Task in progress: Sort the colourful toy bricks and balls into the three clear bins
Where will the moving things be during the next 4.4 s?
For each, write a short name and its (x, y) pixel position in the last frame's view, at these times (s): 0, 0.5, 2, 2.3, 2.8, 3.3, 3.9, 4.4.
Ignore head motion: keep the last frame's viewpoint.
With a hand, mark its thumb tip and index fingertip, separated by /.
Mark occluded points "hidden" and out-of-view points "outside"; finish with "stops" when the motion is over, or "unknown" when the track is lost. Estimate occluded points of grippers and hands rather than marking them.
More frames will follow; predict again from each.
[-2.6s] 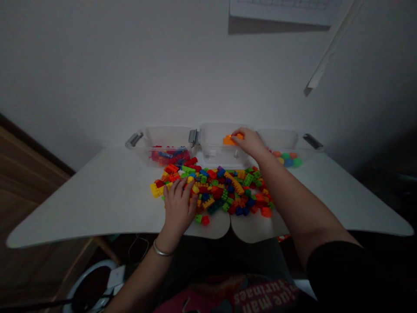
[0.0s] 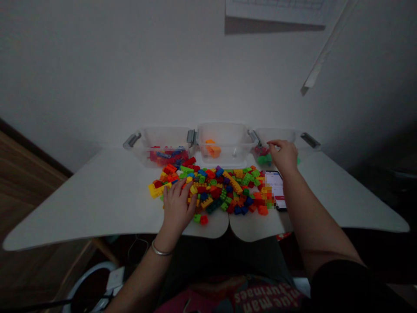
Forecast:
small yellow brick: hidden hidden hidden hidden (217, 191) (213, 192) (165, 146) (164, 142)
left hand: (193, 193)/(192, 183) (194, 193)/(192, 183) (194, 193)/(193, 182) (193, 193)/(191, 180) (200, 195)/(201, 183) (208, 195)/(207, 189) (164, 153)/(160, 147) (163, 146)/(166, 143)
right hand: (271, 145)/(268, 143) (272, 147)/(271, 150) (241, 185)/(241, 182) (242, 180)/(241, 174) (222, 196)/(217, 188) (226, 194)/(222, 186) (236, 188)/(232, 183) (236, 188)/(232, 183)

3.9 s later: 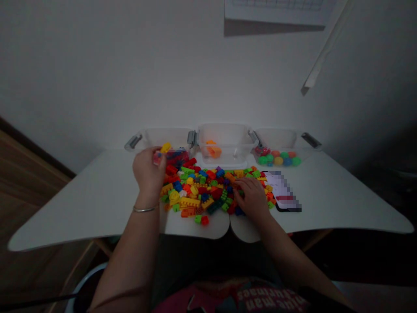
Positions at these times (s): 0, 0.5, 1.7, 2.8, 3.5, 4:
yellow studded brick: (238, 173) (238, 173) (238, 140) (228, 153) stops
left hand: (164, 155)/(161, 149) (164, 148)/(167, 145) (192, 183)/(190, 174) (179, 182)/(179, 173) (169, 186)/(162, 178) (171, 186)/(168, 177)
right hand: (236, 189)/(232, 184) (236, 189)/(232, 184) (241, 142)/(238, 139) (227, 155)/(222, 152) (209, 180)/(205, 177) (195, 180)/(195, 178)

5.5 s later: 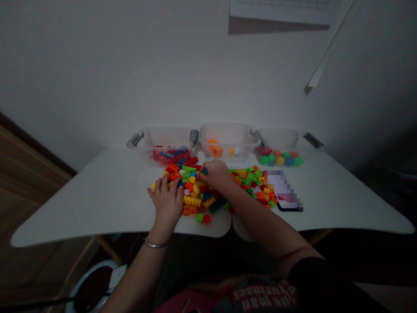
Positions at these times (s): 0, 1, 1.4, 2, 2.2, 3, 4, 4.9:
small blue toy piece: (204, 171) (273, 133) (271, 146) hidden hidden hidden hidden hidden
small red toy piece: hidden hidden hidden hidden hidden (198, 166) (204, 165) (271, 142)
right hand: (200, 173)/(202, 172) (273, 136)/(268, 132) (273, 144)/(270, 146) (271, 143)/(269, 141) (260, 137)/(256, 128) (199, 168)/(196, 163) (205, 168)/(199, 165) (269, 146)/(267, 141)

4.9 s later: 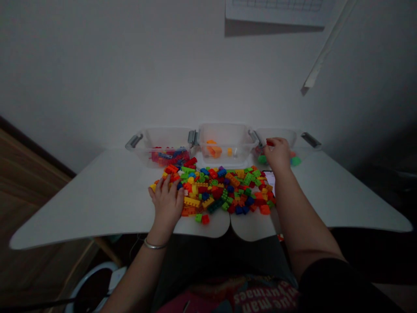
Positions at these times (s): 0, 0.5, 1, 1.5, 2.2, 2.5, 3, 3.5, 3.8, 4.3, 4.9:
small yellow ball-shaped piece: (197, 177) (197, 177) (197, 177) (197, 177) (198, 176) (198, 175) (199, 173) (253, 141) (272, 140) hidden hidden
right hand: (267, 146)/(265, 141) (266, 149)/(265, 146) (264, 150)/(262, 145) (240, 148)/(235, 142) (196, 179)/(187, 179) (196, 178)/(190, 178) (204, 174)/(196, 170) (254, 146)/(253, 139) (274, 144)/(271, 139) (268, 148)/(264, 147) (252, 147)/(247, 141)

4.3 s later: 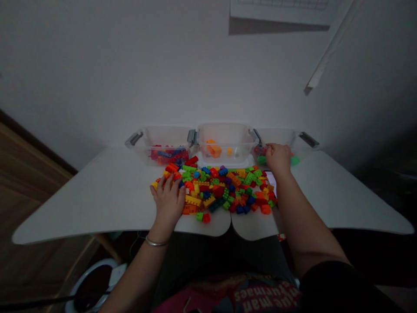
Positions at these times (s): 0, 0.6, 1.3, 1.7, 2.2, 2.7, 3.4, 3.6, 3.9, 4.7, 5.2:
small light blue ball-shaped piece: (196, 175) (196, 175) (196, 175) (196, 175) (196, 175) (200, 175) (228, 160) (257, 147) (278, 142) hidden hidden
right hand: (268, 148)/(264, 147) (252, 147)/(247, 140) (196, 176)/(191, 174) (197, 176)/(194, 173) (201, 171)/(198, 170) (197, 178)/(196, 174) (229, 161)/(225, 158) (258, 149)/(258, 144) (278, 144)/(276, 140) (270, 148)/(267, 147) (246, 160)/(243, 152)

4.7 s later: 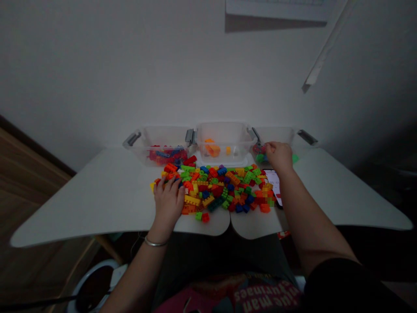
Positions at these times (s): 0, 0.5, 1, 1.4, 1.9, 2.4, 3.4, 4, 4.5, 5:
long yellow brick: (232, 177) (232, 177) (232, 177) (233, 176) (235, 169) (241, 152) stops
right hand: (268, 146)/(265, 146) (244, 159)/(241, 151) (234, 180)/(232, 173) (236, 179)/(236, 175) (240, 173)/(238, 166) (246, 154)/(245, 151) (238, 145)/(234, 143) (227, 165)/(223, 161) (223, 175)/(224, 171) (222, 176)/(222, 169)

